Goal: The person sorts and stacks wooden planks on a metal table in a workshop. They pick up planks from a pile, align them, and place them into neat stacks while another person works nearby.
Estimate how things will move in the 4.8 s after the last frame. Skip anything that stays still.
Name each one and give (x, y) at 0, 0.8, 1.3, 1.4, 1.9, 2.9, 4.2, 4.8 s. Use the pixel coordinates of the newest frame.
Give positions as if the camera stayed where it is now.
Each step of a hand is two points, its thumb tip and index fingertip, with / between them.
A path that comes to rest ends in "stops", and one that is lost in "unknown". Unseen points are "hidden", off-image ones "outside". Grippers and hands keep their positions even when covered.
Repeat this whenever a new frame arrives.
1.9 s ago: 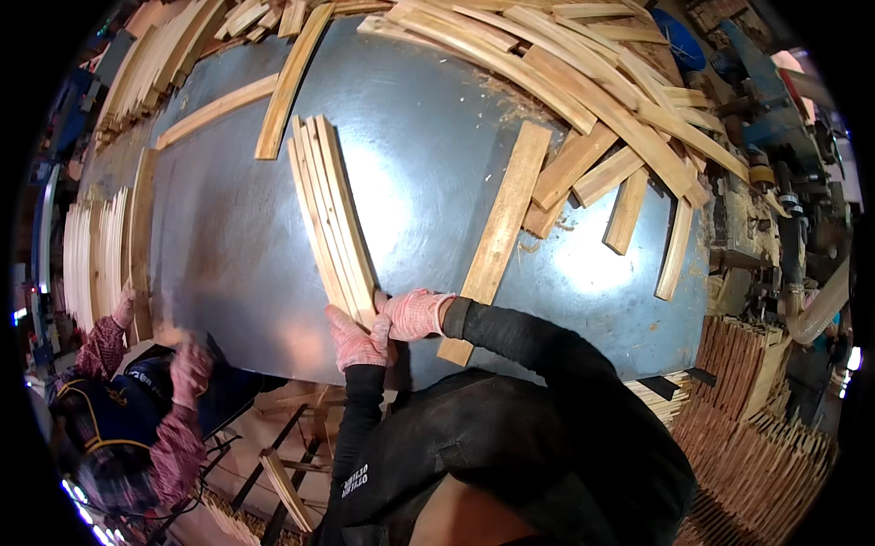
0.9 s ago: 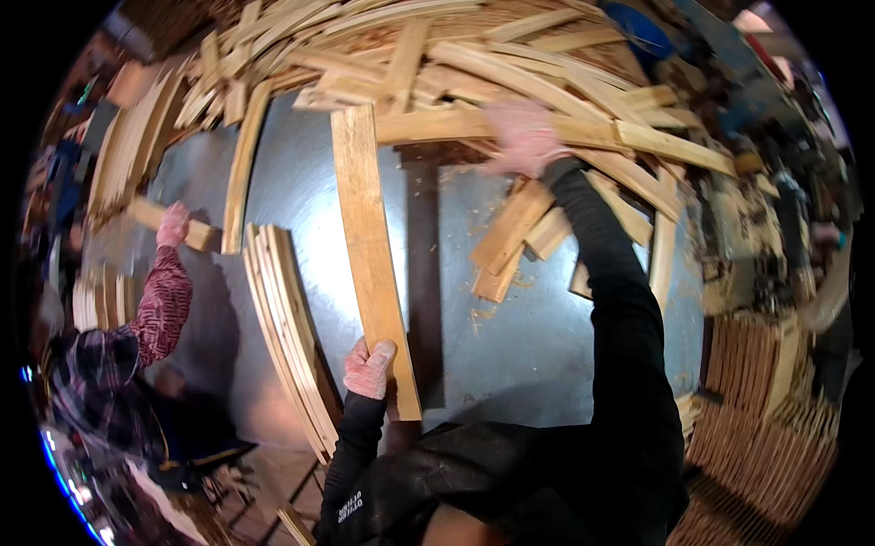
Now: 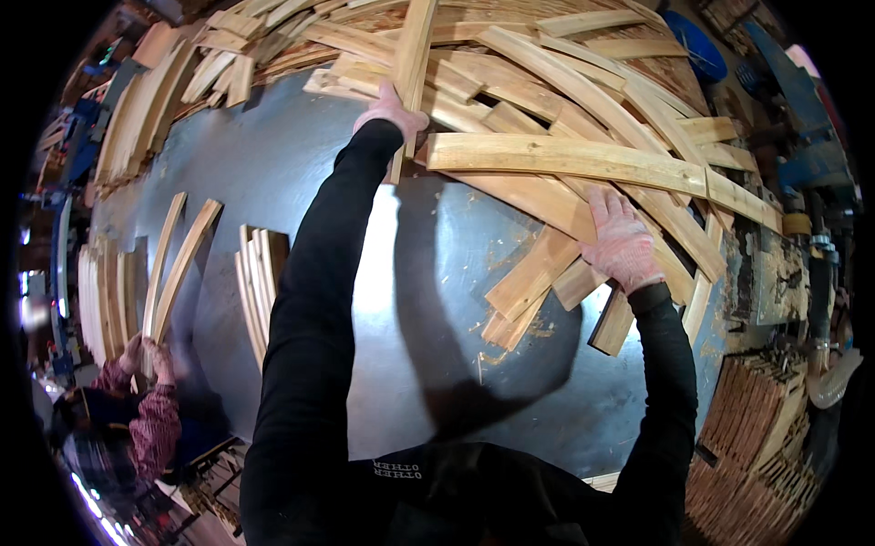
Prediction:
wide tan plank: (412, 61) (352, 316) (356, 340) (342, 342) (295, 325) hidden hidden hidden
brown wooden plank: (421, 75) (376, 336) (368, 346) (353, 345) (309, 328) (323, 360) (323, 360) hidden
curved yellowish plank: (602, 161) (436, 165) (391, 321) (375, 325) (340, 330) (264, 290) (281, 323) (281, 323)
knotty pale plank: hidden hidden hidden hidden hidden (339, 264) (376, 320) (367, 280)
reddish wooden plank: hidden hidden hidden hidden (532, 177) (532, 177) (495, 260) (414, 319)
left hand: (424, 118)/(394, 97) (398, 384)/(395, 359) (389, 402)/(381, 377) (375, 404)/(360, 385) (343, 424)/(322, 404) (295, 399)/(280, 385) (409, 360)/(397, 332) (436, 357)/(424, 341)
right hand: (585, 242)/(592, 191) (452, 222)/(449, 162) (395, 367)/(397, 341) (369, 370)/(381, 341) (327, 367)/(356, 323) (399, 318)/(419, 295) (482, 322)/(521, 269) (609, 206)/(628, 174)

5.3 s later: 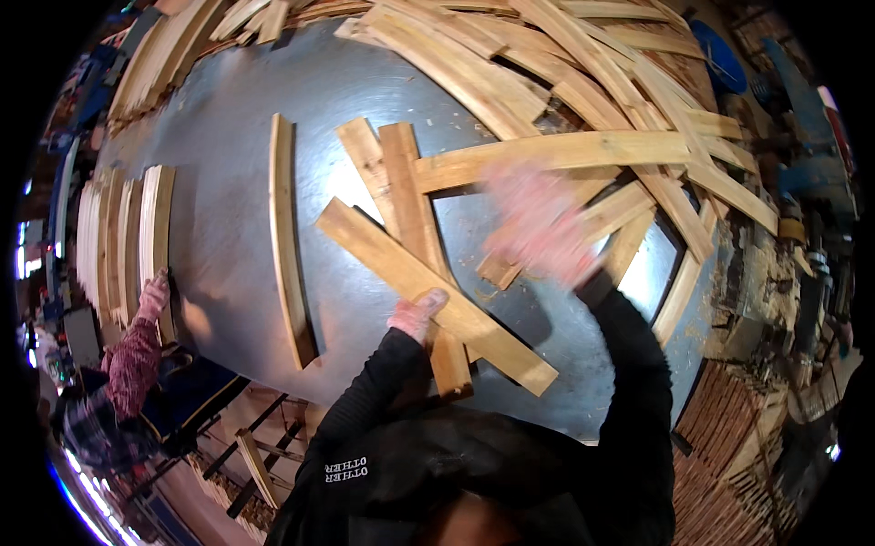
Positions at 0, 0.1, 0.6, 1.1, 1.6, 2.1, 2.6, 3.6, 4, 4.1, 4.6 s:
knotty pale plank: (383, 198) (383, 198) (383, 198) (345, 135) (336, 176) (292, 207) (286, 232) stops
reddish wooden plank: (418, 239) (418, 239) (418, 239) (391, 228) (334, 213) (292, 230) (274, 133) (245, 250) stops
golden wooden plank: (435, 293) (441, 289) (437, 282) (430, 225) (350, 215) (304, 247) (296, 281) stops
pale curved plank: (554, 153) (566, 158) (484, 104) (451, 208) (364, 215) (320, 246) (311, 279) stops
light knotted plank: hidden hidden (531, 72) (531, 72) (531, 72) (531, 72) (565, 28) (487, 200) (408, 211) (385, 217) (380, 234)
light wooden plank: hidden hidden hidden hidden hidden hidden hidden (464, 173) (383, 196) (360, 203) (365, 213)
long curved plank: hidden hidden hidden (587, 157) (587, 157) (592, 179) (620, 146) (620, 146) (605, 139) (586, 160) (479, 210)
tan curved plank: hidden hidden hidden (556, 181) (556, 181) (529, 185) (587, 190) (587, 190) (587, 190) (587, 190) (519, 259)
left hand: (443, 294)/(439, 292) (449, 292)/(444, 290) (439, 285)/(435, 273) (424, 243)/(411, 240) (359, 290)/(304, 245) (312, 319)/(261, 290) (300, 270)/(280, 242) (473, 273)/(479, 274) (407, 326)/(398, 310) (387, 331)/(374, 318) (382, 337)/(362, 332)
right hand: (502, 239)/(504, 182) (568, 186)/(562, 130) (511, 169)/(519, 114) (438, 247)/(471, 217) (416, 257)/(413, 232) (506, 193)/(513, 138) (499, 96)/(551, 66) (481, 350)/(483, 303) (543, 189)/(536, 126) (540, 210)/(525, 145) (450, 184)/(449, 151)

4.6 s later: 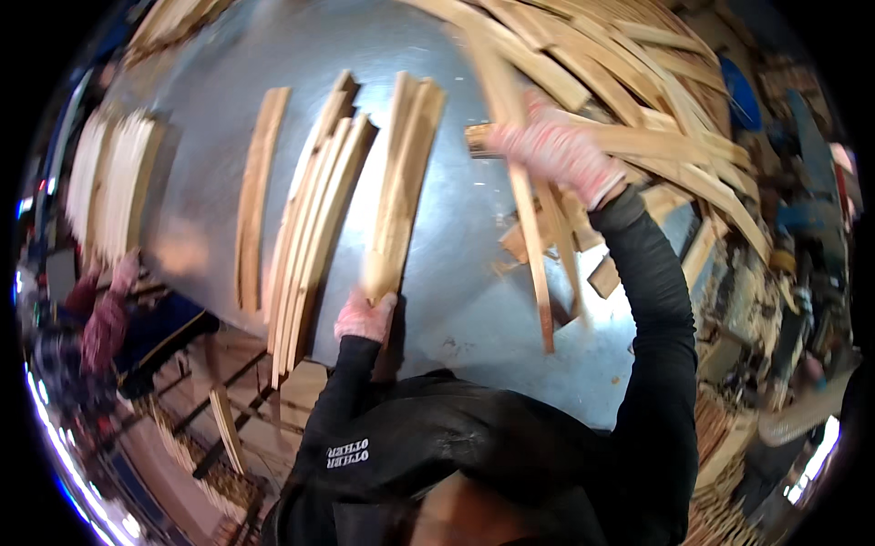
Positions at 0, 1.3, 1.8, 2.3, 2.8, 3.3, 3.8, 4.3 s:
light knotted plank: (406, 191) (349, 189) (338, 207) (335, 216) hidden hidden hidden hidden
light wooden plank: (390, 171) (334, 189) (325, 207) (322, 220) hidden hidden hidden hidden
long curved plank: (520, 177) (366, 193) (365, 199) (365, 199) hidden hidden hidden hidden
pair of curved planks: hidden (402, 44) (426, 51) (432, 61) (432, 270) (621, 432) (545, 487) (492, 493)
flat tan plank: hidden (545, 305) (545, 305) (545, 305) (545, 305) (545, 305) (544, 273) (532, 267)
left hand: (391, 296)/(368, 291) (349, 312)/(308, 278) (361, 306)/(306, 280) (356, 308)/(309, 284) (424, 259)/(468, 201) (595, 431)/(609, 385) (527, 305)/(521, 258) (488, 309)/(496, 255)
right hand: (499, 147)/(498, 119) (429, 96)/(424, 68) (371, 269)/(376, 260) (458, 136)/(485, 100) (566, 365)/(590, 311) (528, 425)/(558, 424) (510, 474)/(511, 478) (527, 480)/(534, 481)

